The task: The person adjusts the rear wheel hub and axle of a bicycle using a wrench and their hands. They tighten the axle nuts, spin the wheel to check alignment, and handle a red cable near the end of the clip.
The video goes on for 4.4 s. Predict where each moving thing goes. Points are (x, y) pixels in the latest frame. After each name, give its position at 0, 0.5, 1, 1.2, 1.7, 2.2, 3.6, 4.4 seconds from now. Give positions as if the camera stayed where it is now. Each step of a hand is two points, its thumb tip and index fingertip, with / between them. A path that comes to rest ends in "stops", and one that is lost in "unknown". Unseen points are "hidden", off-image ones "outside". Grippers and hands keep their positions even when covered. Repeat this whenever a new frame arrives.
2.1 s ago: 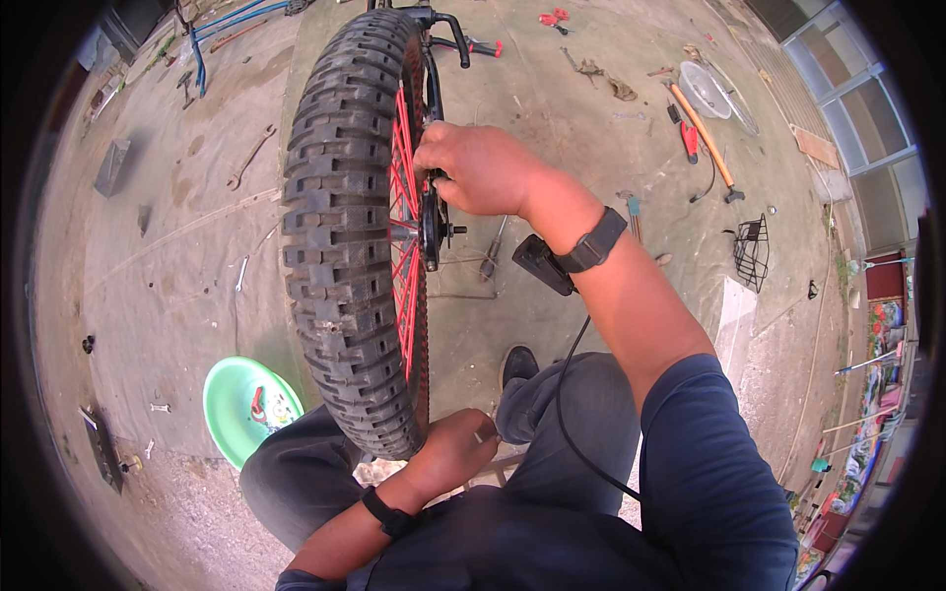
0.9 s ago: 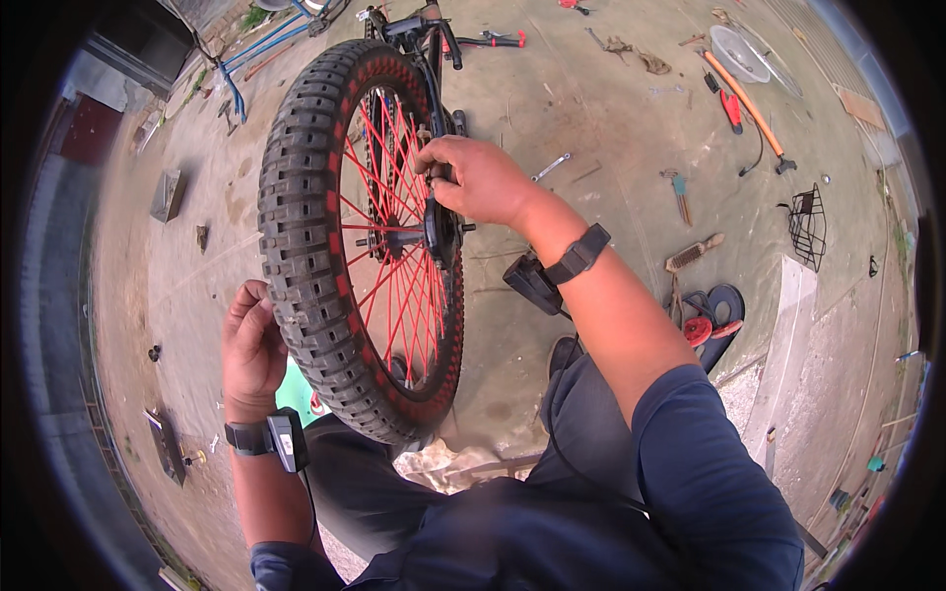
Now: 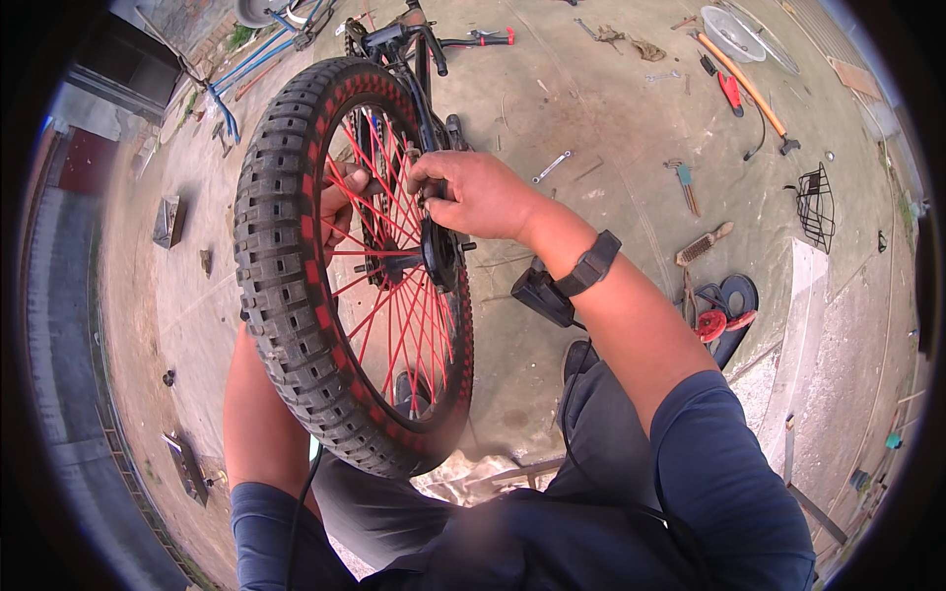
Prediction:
small metal bolt: hidden hidden hidden hidden hidden (528, 338) (423, 203) hidden
left hand: (360, 174)/(358, 182) (343, 191)/(342, 201) (351, 200)/(354, 205) (351, 196)/(354, 200) (224, 229)/(233, 219) (532, 347)/(506, 342) (424, 203)/(434, 206) (408, 219)/(421, 208)

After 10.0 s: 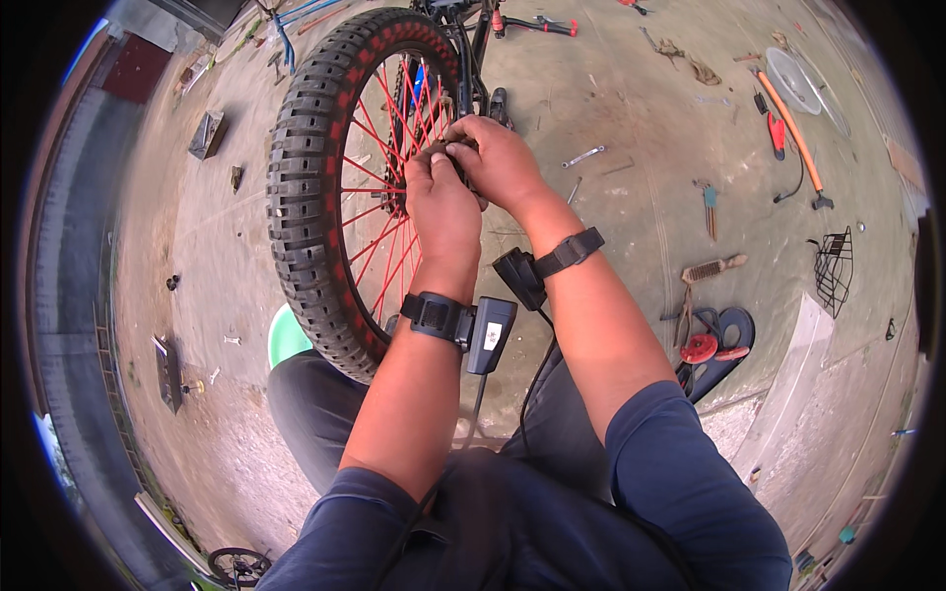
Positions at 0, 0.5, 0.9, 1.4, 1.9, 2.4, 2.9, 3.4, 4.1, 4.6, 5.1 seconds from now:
left hand: (435, 154)/(445, 147) (437, 154)/(448, 147) (468, 175)/(459, 159) (168, 286)/(200, 252) (397, 111)/(416, 114) (413, 106)/(428, 110) (418, 106)/(428, 109) (418, 107)/(425, 110) (424, 112)/(429, 114) (412, 112)/(423, 118) (369, 132)/(384, 136)
right hand: (448, 147)/(453, 139) (452, 147)/(456, 140) (451, 147)/(456, 141) (459, 148)/(465, 142) (484, 160)/(487, 134) (512, 157)/(521, 139) (520, 151)/(529, 142) (511, 149)/(515, 142) (512, 148)/(511, 139) (525, 138)/(523, 126) (464, 150)/(467, 139)

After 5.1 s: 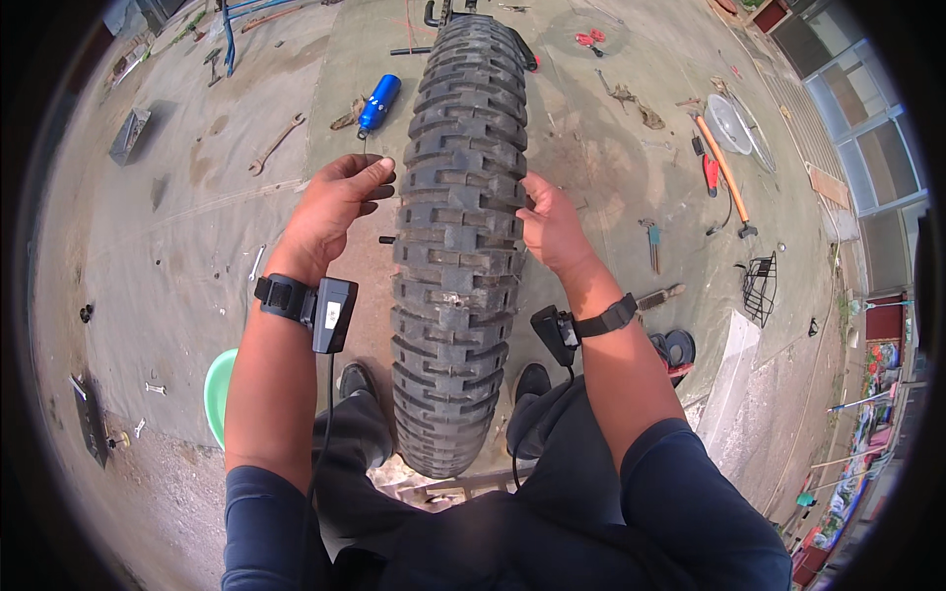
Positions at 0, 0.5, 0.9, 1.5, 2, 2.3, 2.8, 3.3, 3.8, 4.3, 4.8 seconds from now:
fat-tire bicycle wheel with red spokes: (460, 244) (460, 244) (460, 244) (417, 238) (414, 237) (420, 238) (426, 238) (416, 237) (423, 238) (443, 259) (443, 259)
left hand: (387, 162)/(391, 167) (360, 223)/(367, 209) (372, 195)/(372, 184) (432, 169)/(407, 143) (418, 166)/(397, 138) (430, 165)/(409, 143) (431, 168)/(409, 144) (423, 169)/(402, 141) (415, 164)/(398, 141) (375, 232)/(375, 218) (406, 228)/(406, 253)
right hand: (494, 199)/(491, 185) (476, 196)/(477, 190) (478, 196)/(477, 189) (479, 196)/(477, 191) (476, 196)/(475, 189) (475, 196)/(475, 190) (474, 195)/(475, 188) (475, 195)/(474, 187) (475, 195)/(475, 187) (488, 195)/(484, 185) (513, 178)/(507, 158)

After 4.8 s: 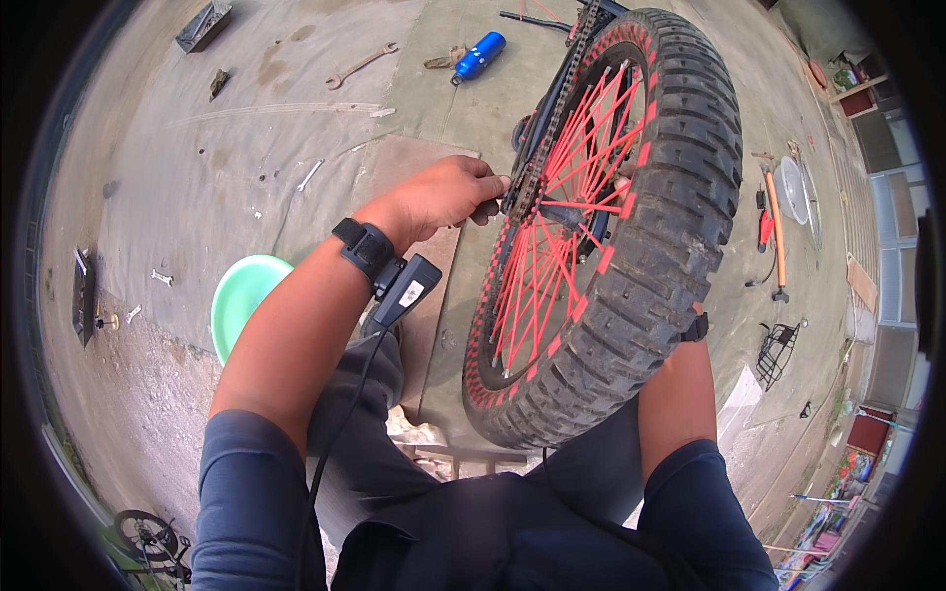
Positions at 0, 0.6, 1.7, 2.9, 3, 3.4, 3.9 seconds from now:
fat-tire bicycle wheel with red spokes: (603, 226) (603, 226) (603, 226) (529, 190) (525, 189) (512, 186) (500, 183)
left hand: (510, 180)/(498, 205) (510, 187)/(502, 202) (531, 156)/(537, 124) (561, 130)/(557, 108) (558, 129)/(553, 108) (553, 126)/(548, 107) (550, 120)/(543, 106)
right hand: (624, 170)/(621, 149) (633, 176)/(627, 162) (594, 177)/(589, 169) (594, 180)/(591, 173) (595, 180)/(591, 173) (597, 187)/(599, 172) (602, 186)/(610, 174)

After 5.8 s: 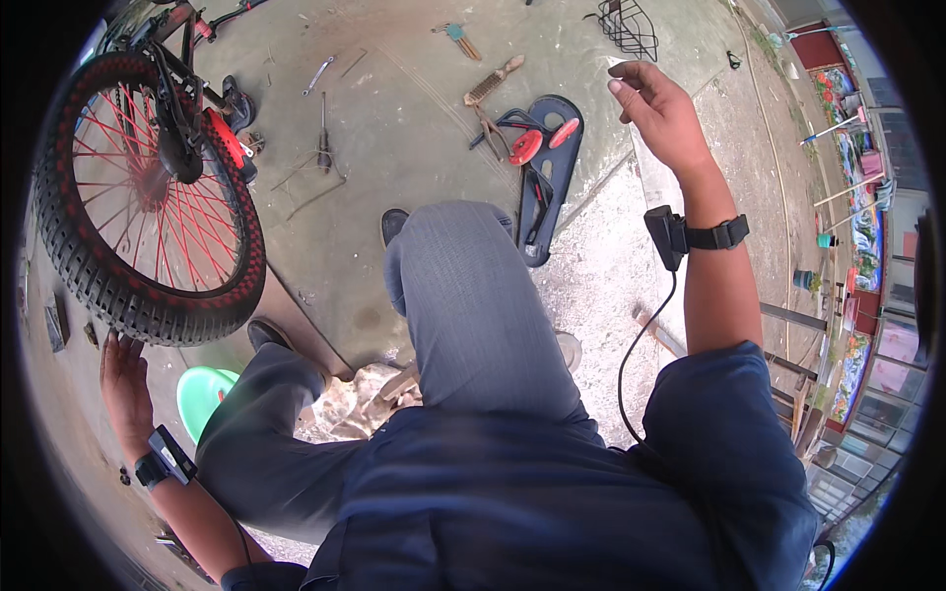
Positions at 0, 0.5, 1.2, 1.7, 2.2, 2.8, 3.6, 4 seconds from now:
left hand: (107, 345)/(116, 328) (149, 347)/(155, 341) (141, 352)/(145, 345) (123, 367)/(126, 355) (112, 399)/(111, 387) (209, 496)/(209, 486) (315, 441)/(317, 432) (312, 446)/(313, 437)
right hand: (612, 86)/(611, 74) (570, 287)/(571, 287) (547, 273)/(547, 272) (549, 236)/(543, 238) (515, 200)/(510, 203) (553, 189)/(543, 193) (570, 145)/(553, 151) (562, 141)/(547, 147)

